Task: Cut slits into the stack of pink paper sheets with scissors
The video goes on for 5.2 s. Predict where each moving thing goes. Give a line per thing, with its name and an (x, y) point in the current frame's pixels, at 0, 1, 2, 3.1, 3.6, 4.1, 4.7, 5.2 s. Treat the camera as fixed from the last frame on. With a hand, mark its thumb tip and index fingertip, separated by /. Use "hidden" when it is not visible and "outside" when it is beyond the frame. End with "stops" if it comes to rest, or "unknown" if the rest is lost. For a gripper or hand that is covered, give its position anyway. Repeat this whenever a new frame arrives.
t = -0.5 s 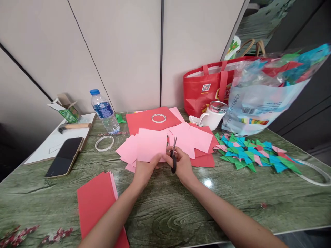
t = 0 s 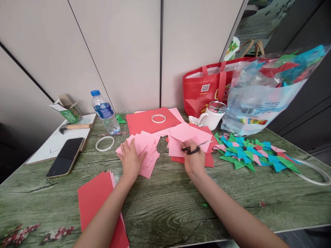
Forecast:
black-handled scissors: (194, 149) (177, 152) (181, 151) (178, 154) (180, 150) (189, 147) (183, 151) (184, 152)
creased pink paper sheet: (182, 140) (153, 147) (162, 143) (159, 144) (147, 135) (149, 137) stops
left hand: (144, 152)/(134, 139) (144, 145)/(139, 139) (152, 148)/(154, 142) (145, 146)/(147, 144) (146, 145)/(147, 144) (155, 150)/(153, 140) (150, 145)/(150, 143) (156, 144)/(158, 148)
right hand: (189, 141)/(189, 142) (167, 151)/(170, 145) (167, 153)/(172, 149) (181, 155)/(173, 152) (170, 149)/(174, 145) (179, 145)/(185, 143) (175, 149)/(180, 146) (176, 149)/(181, 146)

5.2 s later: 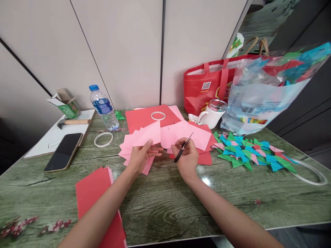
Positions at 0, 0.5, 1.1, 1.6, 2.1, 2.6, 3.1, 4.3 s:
black-handled scissors: (182, 149) (185, 148) (187, 146) (160, 164) (163, 161) stops
left hand: (154, 141)/(156, 145) (153, 139)/(156, 141) (154, 142)/(152, 139) (147, 140)/(148, 138) (153, 143)/(155, 146) (152, 143)/(153, 144) (154, 144)/(156, 147) (151, 144)/(152, 143)
right hand: (174, 146)/(179, 143) (177, 145)/(182, 142) (179, 142)/(184, 140) (153, 175)/(151, 167) (155, 170)/(151, 162) (156, 170)/(152, 162) (155, 171)/(153, 162) (154, 167)/(153, 162)

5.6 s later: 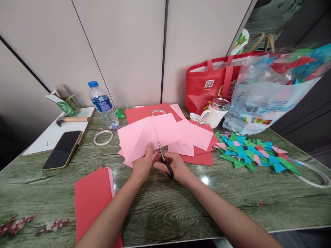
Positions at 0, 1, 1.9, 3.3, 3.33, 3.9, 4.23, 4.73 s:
creased pink paper sheet: (146, 136) (149, 139) (148, 138) (151, 141) (151, 141) (151, 141) (151, 141) (154, 142)
left hand: (150, 143)/(151, 143) (153, 146)/(154, 149) (154, 145)/(153, 146) (157, 148)/(158, 152) (157, 148)/(158, 152) (158, 147)/(160, 152) (158, 148)/(159, 153) (160, 149)/(163, 159)
right hand: (154, 167)/(154, 164) (154, 166)/(155, 160) (154, 164)/(158, 162) (155, 162)/(160, 161) (155, 162)/(160, 161) (155, 162)/(161, 162) (155, 162)/(161, 163) (157, 161)/(163, 165)

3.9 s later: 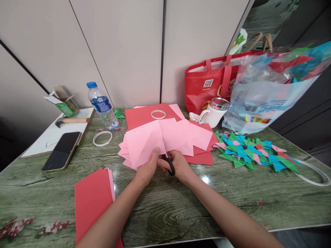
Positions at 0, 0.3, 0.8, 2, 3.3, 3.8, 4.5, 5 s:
black-handled scissors: (167, 158) (167, 158) (169, 159) (164, 158) (185, 147) (170, 157) (164, 161) (164, 160)
creased pink paper sheet: (151, 141) (151, 141) (154, 143) (142, 137) (167, 139) (157, 137) (143, 134) (144, 134)
left hand: (158, 148)/(159, 152) (157, 148)/(159, 153) (160, 149)/(163, 159) (152, 146)/(148, 144) (173, 160)/(169, 145) unknown
right hand: (155, 162)/(160, 163) (155, 162)/(160, 163) (157, 161)/(163, 165) (155, 165)/(155, 161) (177, 141)/(182, 140) (160, 155)/(158, 151) (155, 169)/(150, 159) (155, 169)/(151, 158)

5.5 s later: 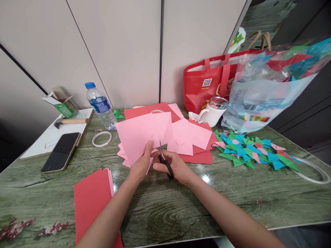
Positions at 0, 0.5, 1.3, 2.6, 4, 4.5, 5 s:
left hand: (151, 142)/(148, 141) (150, 142)/(146, 142) (149, 143)/(143, 141) (155, 145)/(149, 142) (155, 144)/(151, 143) stops
right hand: (155, 169)/(151, 158) (155, 168)/(152, 160) (155, 166)/(154, 163) (155, 166)/(156, 158) (155, 164)/(155, 160) stops

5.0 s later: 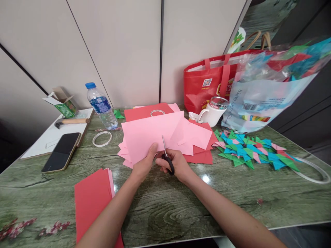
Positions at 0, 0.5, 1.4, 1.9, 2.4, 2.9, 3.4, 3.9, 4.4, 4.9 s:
black-handled scissors: (167, 156) (173, 148) (186, 149) (184, 146) (179, 147) (182, 145) (187, 144) (177, 153) (175, 155) (188, 142)
creased pink paper sheet: (148, 136) (146, 134) (138, 142) (140, 139) hidden hidden hidden hidden hidden hidden
pink paper offcut: hidden (182, 134) (171, 131) (186, 146) (197, 150) stops
folded pink paper square: hidden hidden hidden hidden (141, 133) (152, 129) (166, 131) (159, 133) (159, 150) (153, 133)
left hand: (155, 144)/(152, 143) (155, 142)/(156, 143) (149, 148)/(139, 135) (143, 144)/(140, 141) (128, 136)/(131, 139) (145, 138)/(143, 141) (148, 142)/(141, 143) (156, 144)/(145, 128) (151, 142)/(146, 128) (134, 136)/(147, 130)
right hand: (156, 161)/(158, 160) (166, 146)/(165, 149) (169, 150)/(175, 151) (180, 138)/(179, 142) (170, 143)/(172, 143) (171, 144)/(174, 139) (178, 140)/(181, 137) (166, 150)/(171, 148) (166, 147)/(164, 145) (177, 140)/(181, 138)

